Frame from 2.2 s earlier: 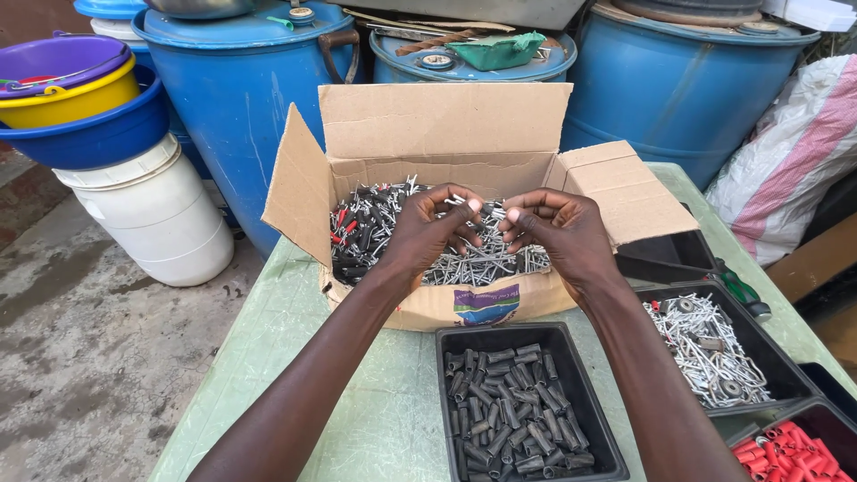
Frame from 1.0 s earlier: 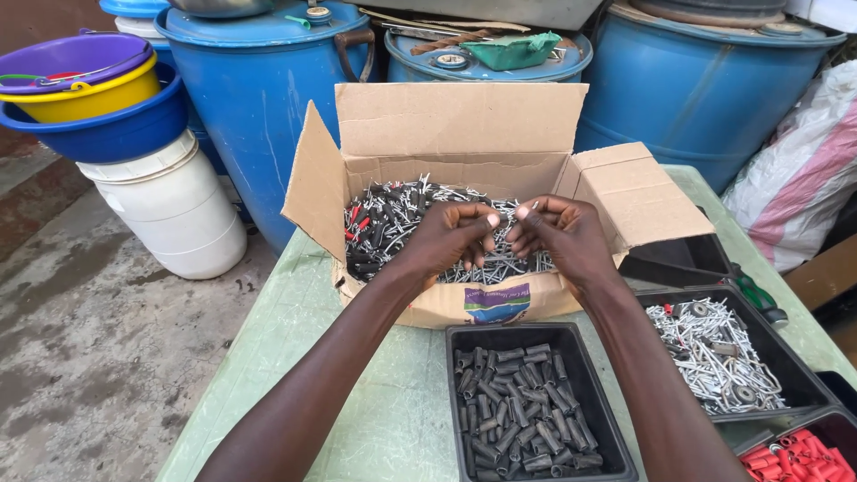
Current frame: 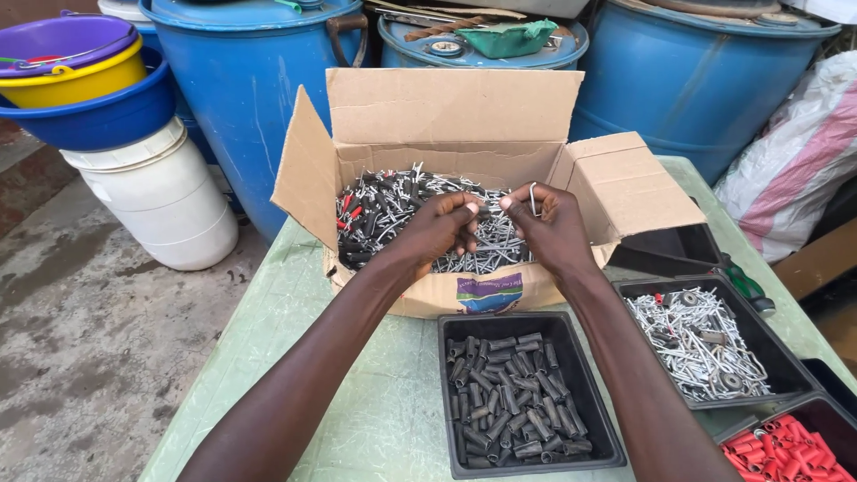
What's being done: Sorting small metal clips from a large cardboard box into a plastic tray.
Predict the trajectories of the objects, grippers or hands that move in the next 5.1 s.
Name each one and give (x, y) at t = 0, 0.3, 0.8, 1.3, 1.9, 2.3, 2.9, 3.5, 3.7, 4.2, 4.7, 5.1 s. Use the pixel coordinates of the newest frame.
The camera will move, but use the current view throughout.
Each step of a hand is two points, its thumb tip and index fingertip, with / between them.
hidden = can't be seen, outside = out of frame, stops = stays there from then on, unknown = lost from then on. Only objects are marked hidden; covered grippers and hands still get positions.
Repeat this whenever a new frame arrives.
bunch of bent metal wire clips: (533, 198) (551, 193) (526, 197) (530, 203) (526, 176) (554, 203) hidden hidden hidden hidden hidden hidden
small black sleeve: (482, 210) (479, 212) (481, 209) (478, 206) (465, 192) (475, 197) (458, 201) hidden hidden hidden hidden hidden
metal clip with black sleeve: hidden hidden hidden hidden hidden hidden hidden hidden hidden (496, 169) (488, 200) (479, 199)
left hand: (473, 208)/(486, 210) (467, 208)/(480, 207) (472, 207)/(486, 204) (467, 207)/(480, 206) (456, 199)/(470, 203) (471, 209)/(476, 198) (460, 195)/(461, 188) (450, 195)/(454, 185) (448, 196)/(454, 183) (451, 198)/(458, 186) (475, 206)/(476, 189) (481, 210)/(483, 188)
right hand: (502, 205)/(500, 205) (523, 189)/(517, 194) (503, 192)/(496, 193) (502, 215)/(499, 202) (547, 180)/(537, 185) (531, 203)/(522, 188) (535, 237)/(528, 251) (501, 206)/(495, 205) (489, 211)/(485, 208) (498, 173)/(488, 176) (487, 195)/(478, 196) (484, 211)/(469, 195)

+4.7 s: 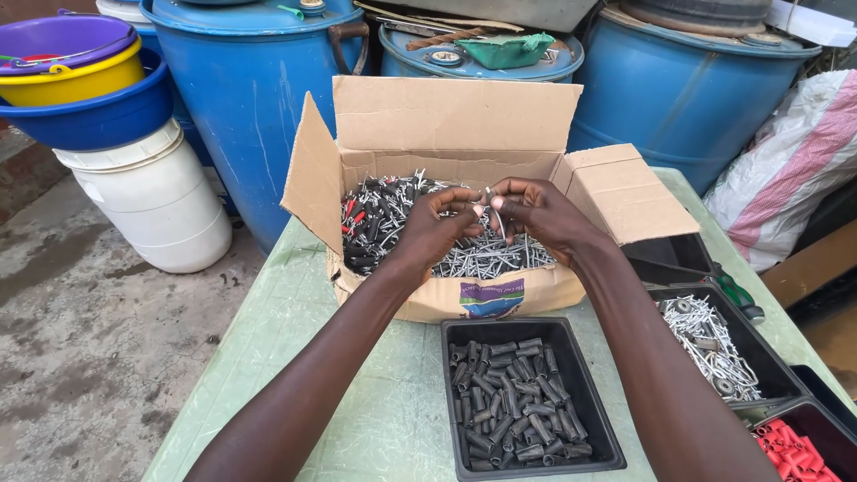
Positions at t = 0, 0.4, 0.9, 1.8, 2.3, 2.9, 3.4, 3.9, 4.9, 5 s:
metal clip with black sleeve: (490, 208) (482, 207) (483, 207) (483, 207) (487, 213) (490, 209) (491, 212) (546, 300) hidden hidden
left hand: (478, 213)/(478, 197) (484, 218)/(486, 196) (467, 200)/(472, 204) (481, 215)/(479, 201) (484, 227)/(482, 209) (481, 218)/(487, 206) (483, 216)/(491, 213) (436, 188)/(443, 175) (439, 192)/(437, 175) (442, 195)/(440, 178)
right hand: (490, 203)/(481, 204) (487, 218)/(473, 202) (503, 217)/(495, 203) (486, 223)/(484, 196) (486, 218)/(485, 202) (492, 222)/(490, 201) (491, 218)/(488, 201) (527, 309)/(528, 325) (483, 213)/(470, 208) (489, 207)/(477, 201)

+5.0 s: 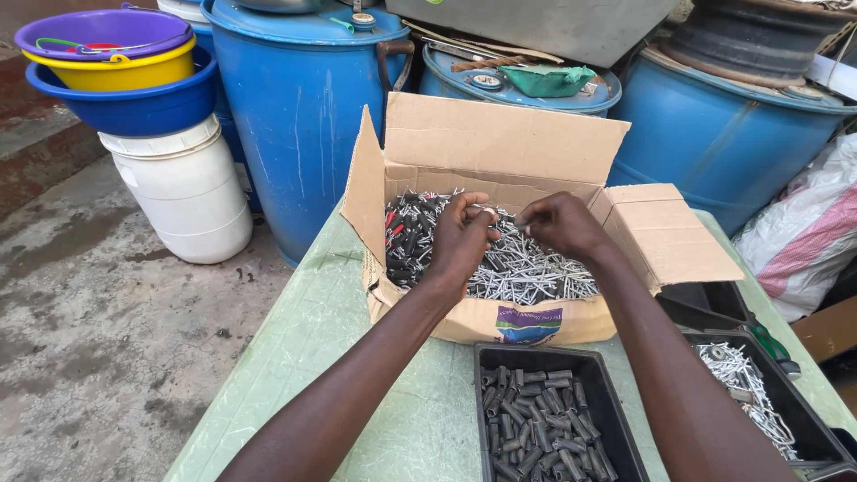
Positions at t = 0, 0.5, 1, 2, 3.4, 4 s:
metal clip with black sleeve: (522, 228) (521, 232) (527, 238) (527, 246) (534, 240) (555, 240)
left hand: (490, 216)/(488, 200) (517, 247)/(524, 229) (520, 245)/(524, 228) (515, 233)/(519, 226) (525, 246)/(525, 233) (489, 230)/(503, 205)
right hand: (530, 232)/(518, 225) (527, 234)/(516, 218) (527, 246)/(528, 228) (537, 250)/(534, 220) (538, 253)/(534, 227) (548, 248)/(541, 226)

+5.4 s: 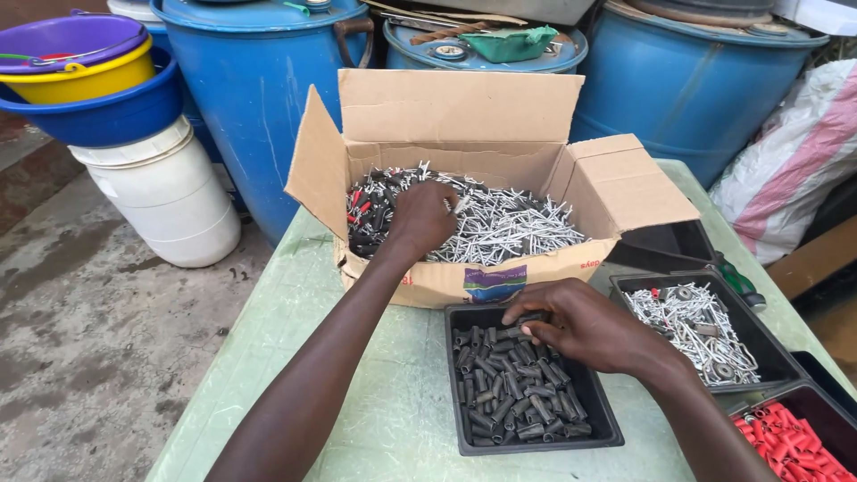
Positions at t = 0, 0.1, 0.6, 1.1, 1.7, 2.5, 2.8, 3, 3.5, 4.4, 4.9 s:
bunch of bent metal wire clips: hidden (454, 201) (475, 182) (482, 180) (490, 181) (496, 187) (490, 192) (493, 189) (485, 184) (497, 189) (527, 190)
small black sleeve: hidden hidden hidden hidden hidden hidden hidden hidden (465, 212) (477, 213) (483, 195)
left hand: (452, 214)/(457, 206) (453, 211)/(462, 202) (465, 200)/(470, 186) (473, 202)/(476, 187) (480, 208)/(484, 193) (486, 210)/(486, 201) (484, 210)/(486, 206) (484, 213)/(485, 207) (476, 203)/(479, 195) (484, 208)/(488, 198) (480, 207)/(487, 183)
right hand: (530, 326)/(509, 326) (534, 328)/(510, 329) (530, 252)/(520, 251) (486, 182)/(486, 184) (494, 185)/(492, 186) (493, 184)/(499, 186) (497, 183)/(498, 184) (510, 174)/(511, 176) (552, 167)/(550, 167) (506, 172)/(505, 180) (536, 164)/(524, 169)

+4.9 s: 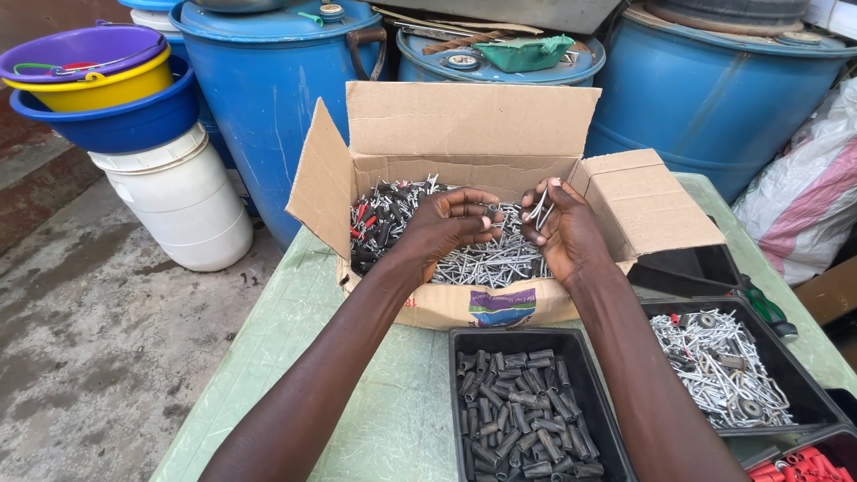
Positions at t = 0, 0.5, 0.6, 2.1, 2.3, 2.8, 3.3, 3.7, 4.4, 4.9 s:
small black sleeve: (493, 214) (487, 204) (488, 199) (556, 364) hidden hidden hidden hidden hidden hidden
cluster of curved metal wire clips: hidden hidden hidden hidden hidden hidden hidden hidden (531, 230) (506, 205)
left hand: (489, 227)/(497, 201) (489, 216)/(496, 196) (488, 213)/(496, 192) (482, 210)/(479, 198) (479, 210)/(477, 195) (465, 206)/(457, 187) (456, 200)/(439, 177) (449, 196)/(432, 173) (472, 209)/(476, 196) (491, 216)/(501, 209)
right hand: (550, 181)/(537, 187) (534, 184)/(519, 187) (525, 187)/(508, 189) (537, 392)/(539, 385) (542, 308)/(537, 306) (523, 243)/(516, 229) (506, 234)/(494, 213) (513, 223)/(509, 209) (529, 236)/(524, 237) (515, 208)/(499, 181)

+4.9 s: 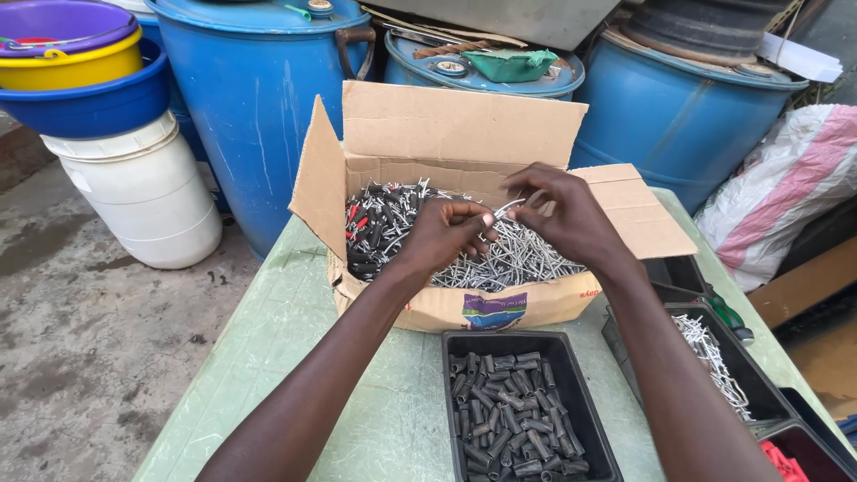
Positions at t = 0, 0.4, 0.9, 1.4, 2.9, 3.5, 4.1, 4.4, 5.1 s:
cluster of curved metal wire clips: (503, 212) (505, 215) (503, 215) (497, 215) (517, 224) (527, 235) (524, 220) (534, 210) (565, 195)
left hand: (489, 222)/(498, 215) (488, 230)/(495, 219) (489, 232)/(494, 221) (490, 233)/(491, 221) (494, 238)/(496, 224) (490, 243)/(495, 227) (491, 244)/(492, 231) (487, 243)/(490, 230) (486, 235)/(490, 223)
right hand: (512, 215)/(498, 188) (513, 221)/(509, 221) (543, 205)/(535, 207) (498, 224)/(497, 224) (522, 206)/(511, 211) (522, 205)/(515, 214) (494, 222)/(493, 224) (520, 207)/(509, 209) (565, 179)/(552, 168)

